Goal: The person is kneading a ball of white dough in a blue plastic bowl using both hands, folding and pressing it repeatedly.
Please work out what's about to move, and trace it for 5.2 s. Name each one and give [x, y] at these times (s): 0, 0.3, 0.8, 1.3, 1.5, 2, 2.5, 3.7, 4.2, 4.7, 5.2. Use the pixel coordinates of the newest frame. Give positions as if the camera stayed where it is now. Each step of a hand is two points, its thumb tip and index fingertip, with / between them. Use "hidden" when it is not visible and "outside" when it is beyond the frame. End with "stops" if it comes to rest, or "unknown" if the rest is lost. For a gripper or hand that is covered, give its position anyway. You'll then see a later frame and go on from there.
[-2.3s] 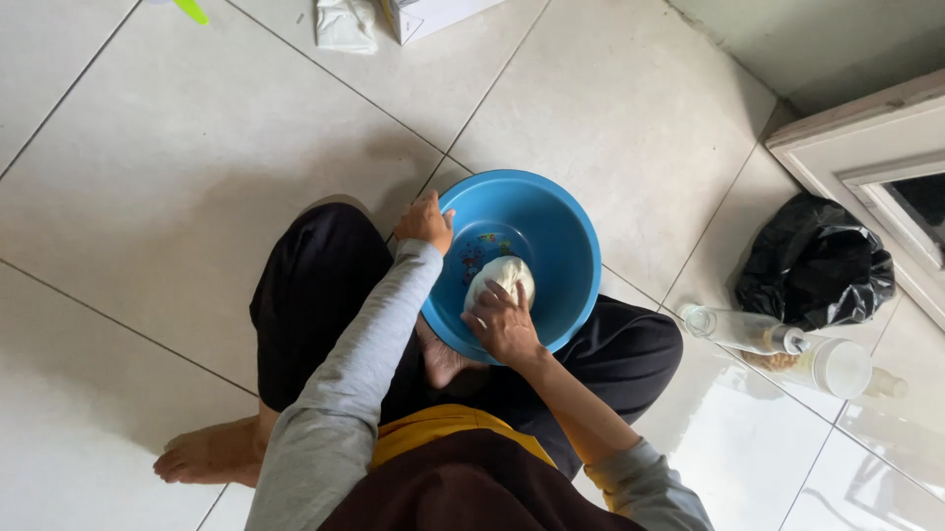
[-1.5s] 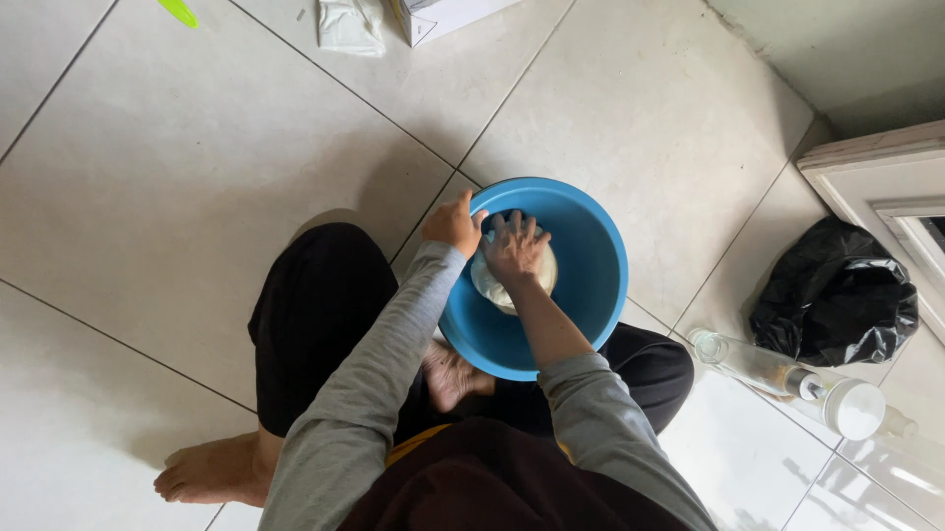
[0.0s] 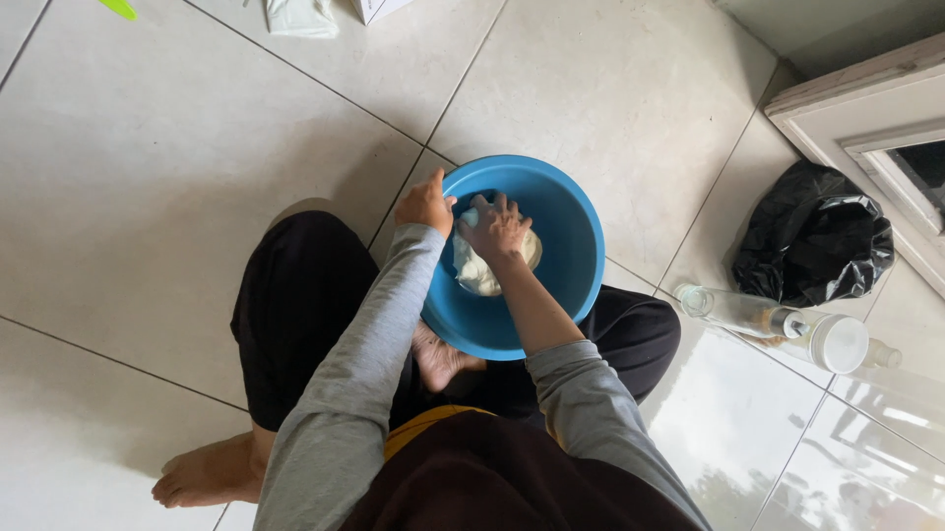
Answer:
ball of white dough: [493, 255] [500, 263] [501, 280] [501, 243] [503, 233] [502, 262] [498, 284] [469, 257] [472, 251] [465, 245] [450, 267]
blue plastic bowl: [509, 257] [515, 252] [510, 254] [516, 244] [520, 235] [506, 255] [495, 260] [489, 251] [489, 249] [493, 238] [485, 241]
left hand: [452, 198]/[437, 173] [447, 201]/[428, 179] [474, 186]/[457, 158] [461, 182]/[444, 159] [446, 189]/[425, 171] [428, 259]/[392, 229] [457, 186]/[438, 177] [431, 184]/[411, 164] [432, 180]/[413, 160] [428, 169]/[406, 148] [429, 165]/[411, 147]
right hand: [461, 225]/[477, 210] [461, 287]/[470, 262] [504, 269]/[543, 237] [489, 196]/[512, 199] [475, 187]/[516, 187] [464, 265]/[464, 247] [492, 303]/[502, 268] [490, 250]/[467, 221] [483, 237]/[510, 217] [452, 205]/[461, 207] [431, 275]/[425, 235]

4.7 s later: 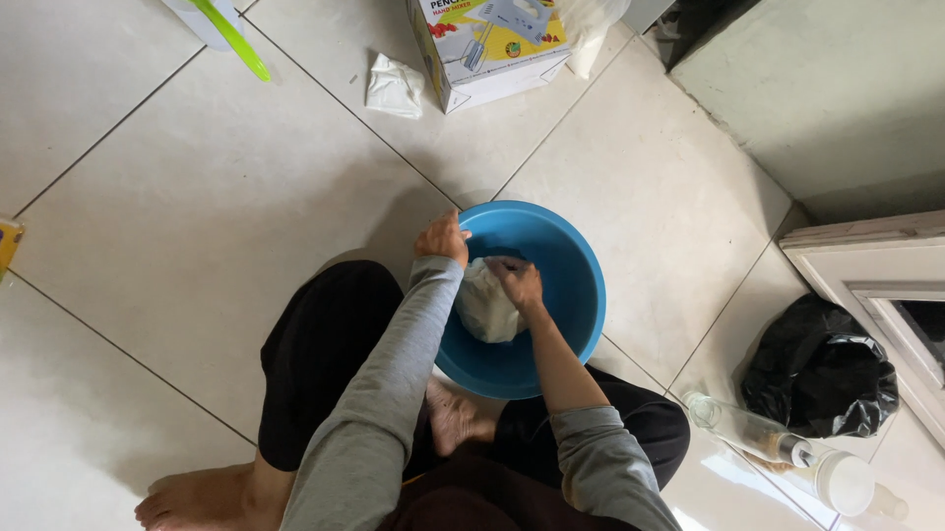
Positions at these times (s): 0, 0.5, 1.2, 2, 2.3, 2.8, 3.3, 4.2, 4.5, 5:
ball of white dough: [492, 299] [477, 316] [477, 318] [478, 314] [480, 318] [475, 300] [473, 284] [487, 318] stops
blue plastic bowl: [515, 299] [507, 301] [507, 298] [503, 288] [504, 292] [496, 305] [490, 295] [502, 276] [499, 275] [500, 288]
left hand: [468, 230]/[452, 211] [470, 228]/[457, 210] [454, 231]/[444, 213] [449, 225]/[440, 199] [454, 227]/[442, 201] [450, 236]/[440, 208] [447, 225]/[438, 196] [454, 209]/[452, 180] [448, 210]/[445, 181] [448, 225]/[441, 196]
right hand: [487, 262]/[492, 266] [458, 321]/[460, 283] [462, 321]/[477, 293] [476, 304]/[493, 284] [477, 315]/[481, 265] [470, 268]/[474, 259] [471, 241]/[493, 250] [490, 321]/[495, 318] [497, 321]/[497, 309] [523, 307]/[531, 296]

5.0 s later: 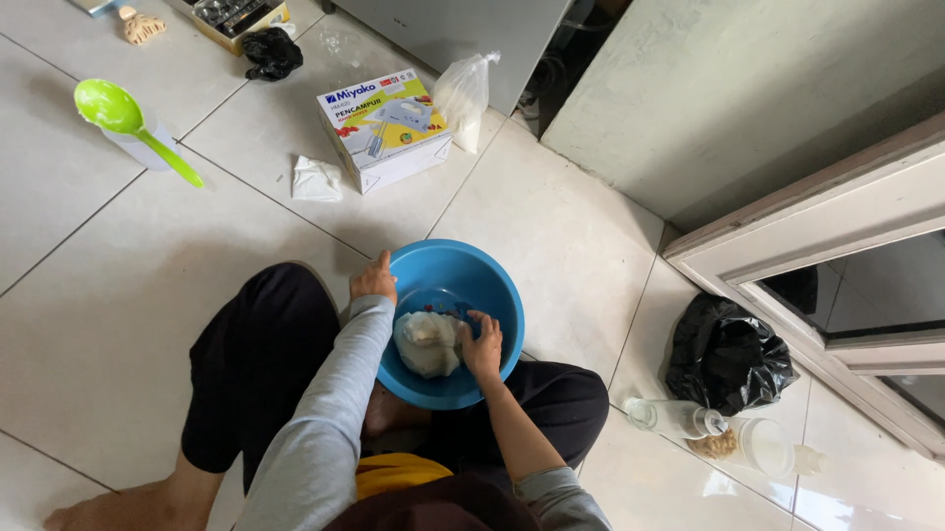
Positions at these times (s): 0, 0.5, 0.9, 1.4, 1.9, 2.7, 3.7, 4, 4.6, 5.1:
ball of white dough: [431, 342] [445, 360] [435, 358] [416, 356] [414, 358] [422, 359] [444, 360] [442, 363] [431, 360] [471, 356]
blue plastic bowl: [446, 323] [451, 342] [444, 350] [436, 350] [443, 347] [457, 353] [461, 341] [462, 343] [460, 344] [463, 337]
left hand: [393, 275]/[384, 253] [398, 289]/[388, 267] [389, 281]/[389, 280] [410, 279]/[410, 268] [403, 283]/[404, 265] [423, 287]/[413, 276] [416, 285]/[406, 267] stops
right hand: [462, 324]/[468, 316] [393, 295]/[399, 315] [410, 375]/[401, 359] [425, 347]/[448, 326] [392, 331]/[417, 307] [413, 364]/[427, 342] [449, 365]/[451, 369] [447, 355]/[482, 335] [423, 354]/[431, 351] [509, 346]/[510, 354]

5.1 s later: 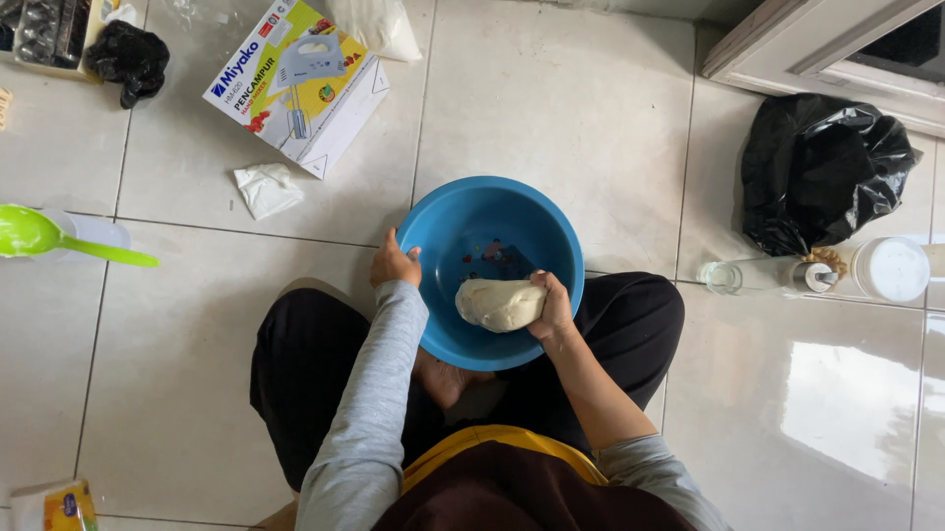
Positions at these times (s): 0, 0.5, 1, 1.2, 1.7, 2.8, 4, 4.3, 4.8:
ball of white dough: [499, 304] [504, 294] [506, 280] [512, 271] [505, 281] [465, 284] [476, 311] [498, 295] [487, 279]
left hand: [416, 249]/[391, 233] [414, 251]/[388, 235] [416, 252]/[390, 238] [414, 252]/[387, 240] [420, 257]/[401, 245] [431, 230]/[410, 226] [422, 248]/[406, 230] stops
right hand: [536, 276]/[540, 283] [541, 276]/[547, 283] [469, 286]/[482, 287] [472, 290]/[483, 275] [501, 264]/[507, 269] [425, 308]/[431, 283] [480, 306]/[485, 286] [525, 292]/[531, 263] [480, 292]/[494, 285]

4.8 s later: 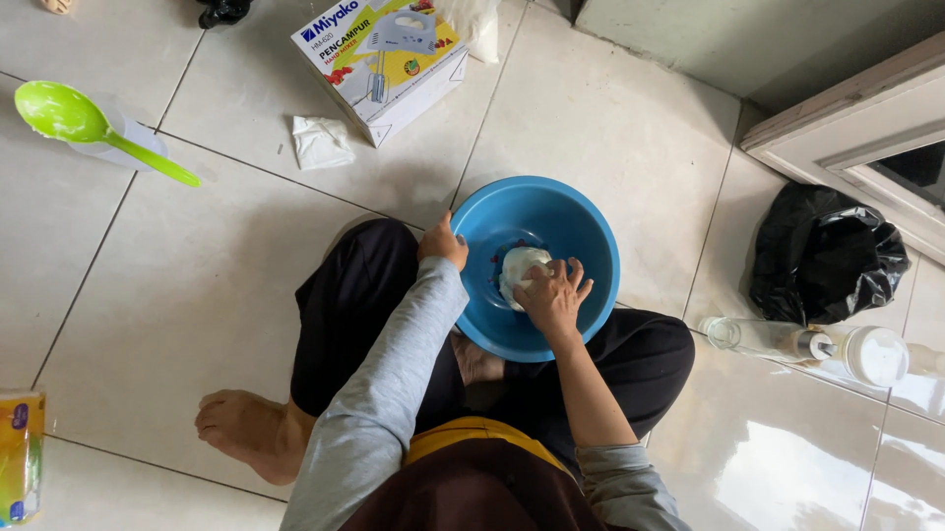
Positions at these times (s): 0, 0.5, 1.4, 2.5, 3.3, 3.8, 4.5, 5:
ball of white dough: [527, 277] [525, 273] [506, 265] [515, 296] [507, 288] [510, 264] [512, 289] [526, 293]
left hand: [459, 234]/[447, 214] [485, 200]/[463, 203] [476, 209]/[459, 200] [474, 213]/[457, 203] [477, 212]/[461, 203] [474, 216]/[461, 202] stops
right hand: [518, 288]/[532, 284] [535, 247]/[555, 233] [486, 220]/[499, 218] [517, 285]/[509, 259] [475, 287]/[486, 262] [480, 240]/[488, 230] [506, 294]/[499, 292] [560, 299]/[556, 302]

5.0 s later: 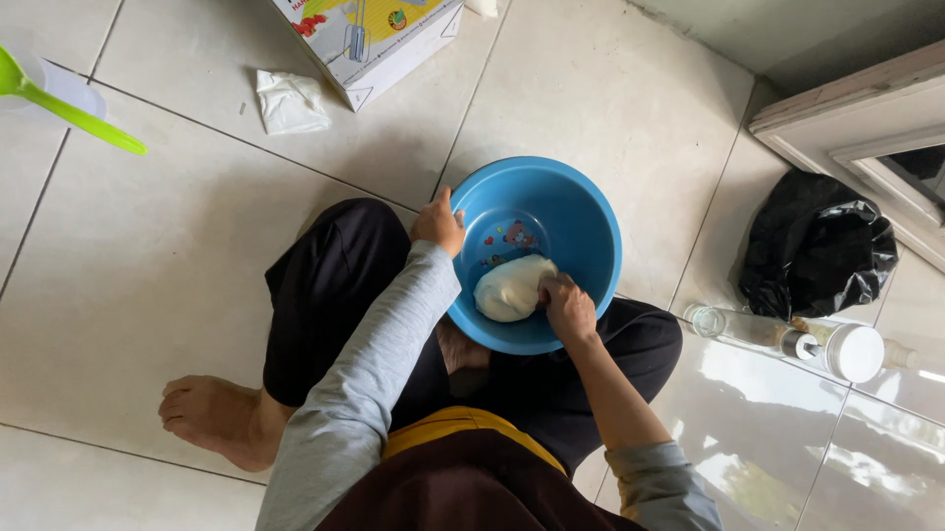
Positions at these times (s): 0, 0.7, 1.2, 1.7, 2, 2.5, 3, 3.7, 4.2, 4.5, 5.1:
ball of white dough: [514, 288] [517, 264] [522, 268] [502, 299] [543, 293] [515, 257] [503, 234] [500, 255] [485, 258] [501, 301] [499, 272]
left hand: [459, 211]/[446, 193] [458, 210]/[445, 193] [477, 194]/[469, 169] [463, 206]/[454, 181] [456, 201]/[442, 175] [494, 185]/[483, 165] [477, 187]/[467, 167] [482, 198]/[469, 179] [479, 197]/[467, 173] [474, 200]/[464, 178] [471, 200]/[465, 176]
right hand: [549, 297]/[546, 301] [543, 257]/[538, 234] [542, 231]/[556, 241] [509, 297]/[517, 281] [558, 299]/[585, 289] [495, 279]/[523, 279] [471, 232]/[484, 235] [560, 238]/[553, 243] [492, 229]/[483, 229] [495, 313]/[512, 316] [496, 267]/[513, 231]

